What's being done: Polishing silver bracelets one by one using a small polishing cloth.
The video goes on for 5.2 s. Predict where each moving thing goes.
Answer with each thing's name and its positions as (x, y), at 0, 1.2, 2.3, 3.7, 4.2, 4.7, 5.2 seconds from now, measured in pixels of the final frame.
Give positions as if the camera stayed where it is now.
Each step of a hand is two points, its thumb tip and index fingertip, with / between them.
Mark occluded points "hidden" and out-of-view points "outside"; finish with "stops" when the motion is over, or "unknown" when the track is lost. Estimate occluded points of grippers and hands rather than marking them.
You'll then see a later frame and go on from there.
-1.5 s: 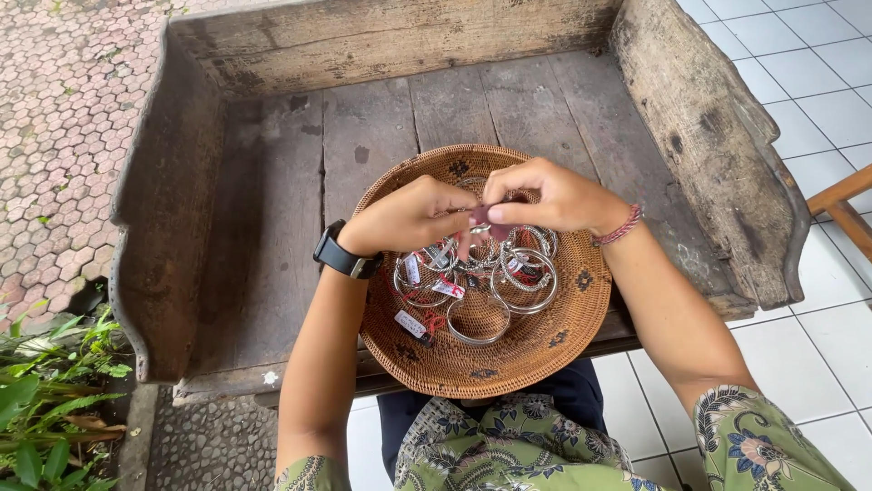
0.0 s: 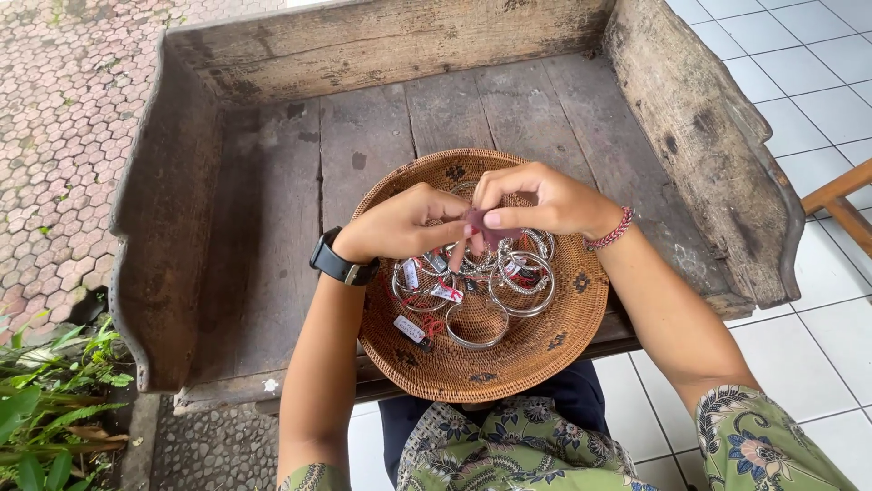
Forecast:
maroon polishing cloth: (488, 226) (505, 200) (490, 191) (492, 222) (509, 198) (502, 211) (495, 212)
silver bracelet with tag: (470, 229) (476, 206) (452, 189) (474, 219) (473, 204) (476, 211) (477, 213)
left hand: (476, 230)/(467, 260) (464, 214)/(480, 232) (461, 189)/(463, 211) (475, 215)/(474, 234) stops
right hand: (485, 220)/(485, 232) (506, 185)/(505, 203) (497, 184)/(487, 191) (487, 220)/(484, 226) (517, 193)/(511, 204) (502, 205)/(499, 213) (495, 211)/(492, 215)

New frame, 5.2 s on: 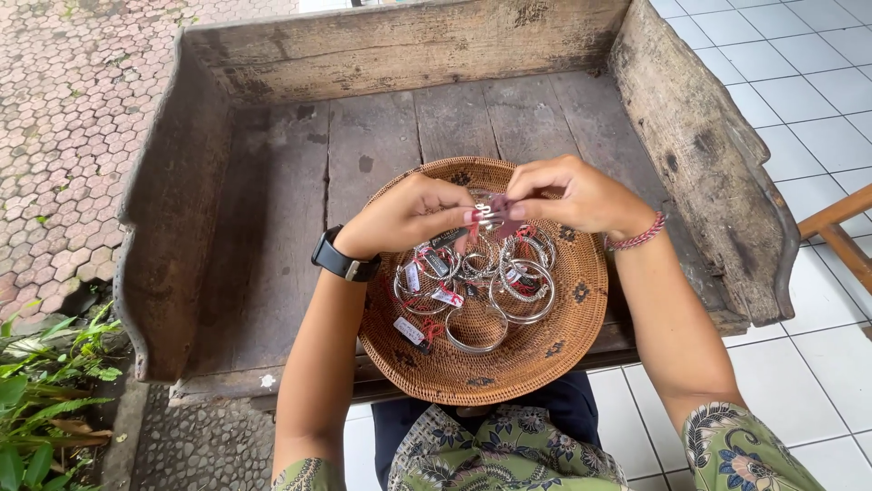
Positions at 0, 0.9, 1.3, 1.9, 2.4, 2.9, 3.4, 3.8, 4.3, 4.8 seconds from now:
maroon polishing cloth: (503, 217) (515, 201) (495, 210) (501, 226) (519, 227) (520, 244) (511, 244) (546, 229) (497, 210) (485, 196)
silver bracelet with tag: (486, 217) (491, 215) (484, 224) (482, 231) (490, 231) (492, 235) (488, 238) (507, 224) (483, 216) (473, 195)
left hand: (478, 215)/(477, 240) (477, 222)/(478, 243) (482, 228)/(485, 238) (482, 228)/(485, 249) (478, 242)/(490, 257) (480, 249)/(500, 260) (483, 240)/(502, 251) (480, 236)/(499, 251) (477, 219)/(489, 237) (479, 196)/(488, 216)
right hand: (503, 215)/(500, 220) (511, 203)/(510, 212) (494, 216)/(486, 198) (498, 224)/(495, 225) (521, 215)/(522, 224) (516, 232)/(518, 241) (504, 234)/(506, 246) (553, 210)/(550, 221) (499, 208)/(491, 206) (488, 189)/(480, 184)

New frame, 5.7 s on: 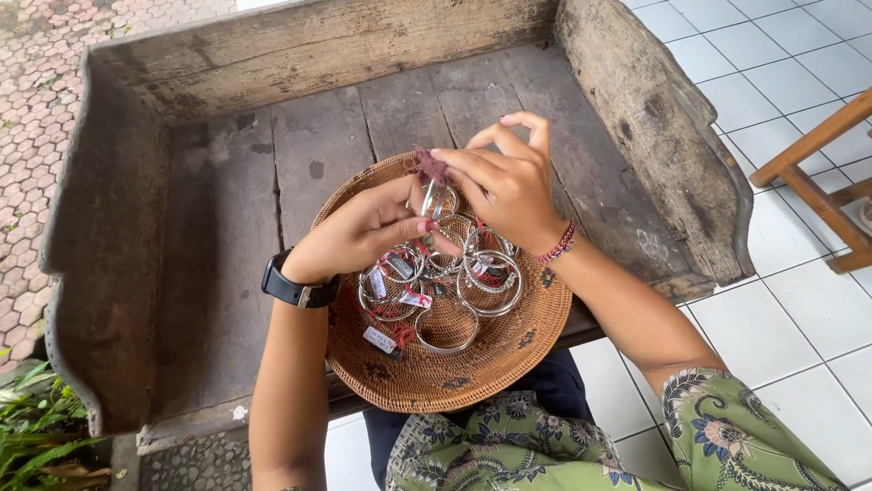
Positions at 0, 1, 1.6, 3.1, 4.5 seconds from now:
maroon polishing cloth: (431, 165) (424, 174) (429, 169) (429, 168) (453, 232)
silver bracelet with tag: (431, 200) (430, 212) (430, 205) (426, 201) (431, 241)
left hand: (444, 227)/(442, 229) (435, 248)/(460, 241) (438, 243)/(455, 254) (427, 221)/(443, 241) (421, 233)/(429, 246)
right hand: (447, 162)/(437, 156) (438, 165)/(427, 166) (442, 156)/(431, 157) (443, 160)/(431, 158) (449, 227)/(442, 225)

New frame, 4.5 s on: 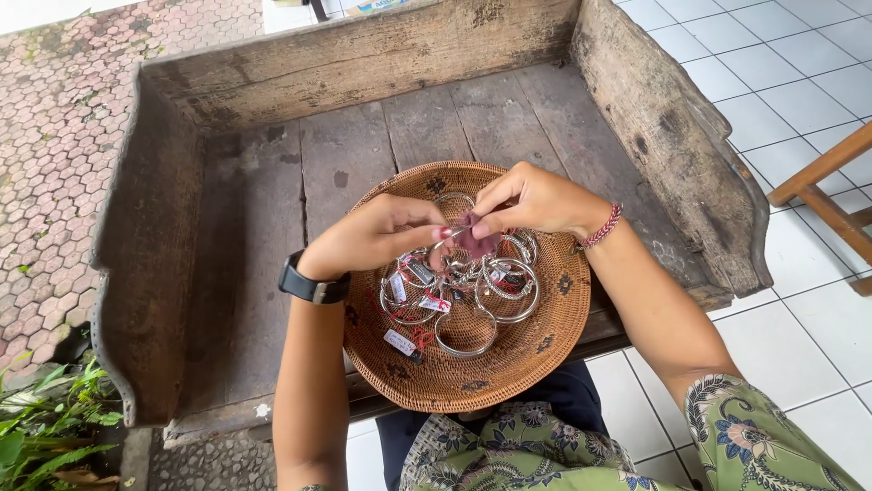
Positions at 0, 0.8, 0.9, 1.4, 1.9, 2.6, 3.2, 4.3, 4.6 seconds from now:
maroon polishing cloth: (476, 237) (499, 226) (501, 236) (479, 221) (468, 200) (461, 198) (463, 204) (490, 229) (474, 243)
silver bracelet with tag: (455, 245) (462, 230) (464, 236) (459, 226) (464, 208) (453, 208) (450, 217) (457, 226) (449, 245)
left hand: (447, 237)/(454, 250) (426, 225)/(447, 224) (433, 230)/(453, 236) (448, 206)/(460, 219) (445, 187)/(450, 205) (433, 203)/(446, 206) (438, 202)/(445, 215) (437, 223)/(441, 245) (451, 231)/(450, 250)
right hand: (473, 233)/(465, 231) (485, 218)/(476, 232) (490, 225)/(480, 237) (471, 204)/(455, 217) (458, 187)/(449, 199) (460, 180)/(445, 183) (456, 193)/(450, 200) (476, 212)/(467, 218) (460, 233)/(452, 242)

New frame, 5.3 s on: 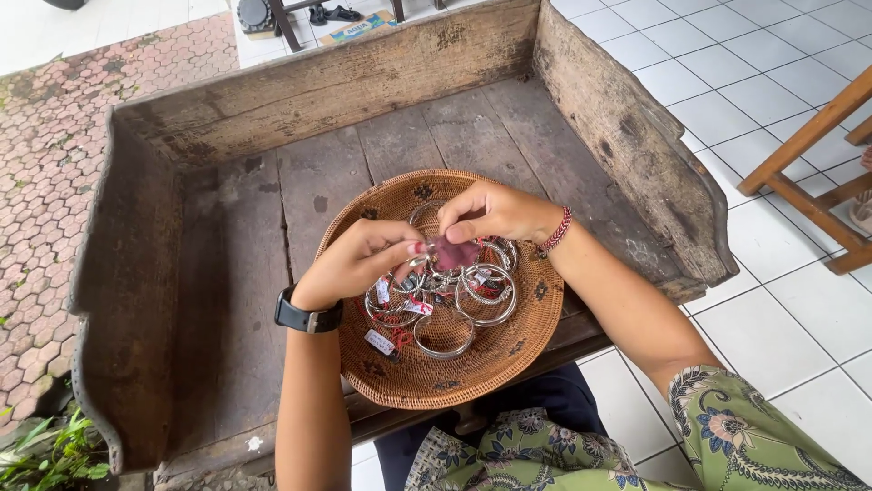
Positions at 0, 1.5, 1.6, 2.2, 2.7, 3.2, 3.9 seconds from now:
maroon polishing cloth: (455, 254) (447, 246) (452, 242) (442, 241) (474, 235) (474, 227) (466, 207)
silver bracelet with tag: (425, 256) (412, 246) (415, 243) (421, 249) (433, 241) (437, 228) (431, 217)
right hand: (443, 241)/(439, 249) (439, 227)/(434, 239) (441, 227)/(435, 237) (434, 230)/(430, 243) (460, 216)/(457, 229) (464, 204)/(462, 221) (458, 182)/(454, 199)

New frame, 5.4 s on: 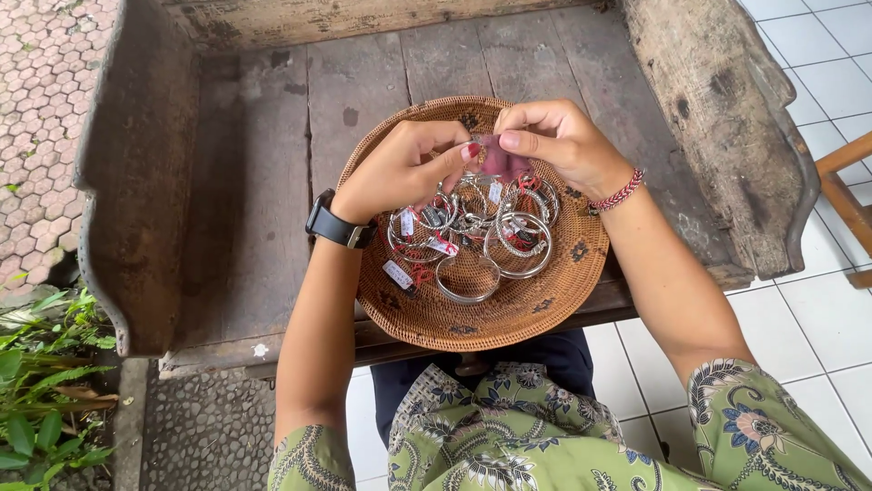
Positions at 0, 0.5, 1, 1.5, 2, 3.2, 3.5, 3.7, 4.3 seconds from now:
maroon polishing cloth: (501, 158) (512, 145) (490, 154) (485, 136) (496, 105) (504, 102) (491, 154) (488, 135) (495, 114)
silver bracelet with tag: (477, 158) (480, 140) (473, 153) (457, 133) (465, 107) (465, 99) (461, 148) (461, 132) (462, 77)
left hand: (468, 150)/(469, 172) (456, 132)/(436, 165) (471, 143)/(461, 173) (431, 111)/(426, 152) (428, 99)/(453, 114) (421, 109)/(446, 72) (437, 134)/(471, 118) (438, 124)/(460, 93) (430, 110)/(424, 69)
right hand: (496, 139)/(496, 156) (527, 124)/(515, 141) (492, 141)/(485, 148) (498, 129)/(485, 125) (504, 100)/(496, 114) (511, 85)/(499, 99) (483, 135)/(478, 147) (487, 118)/(480, 133) (506, 92)/(501, 117)

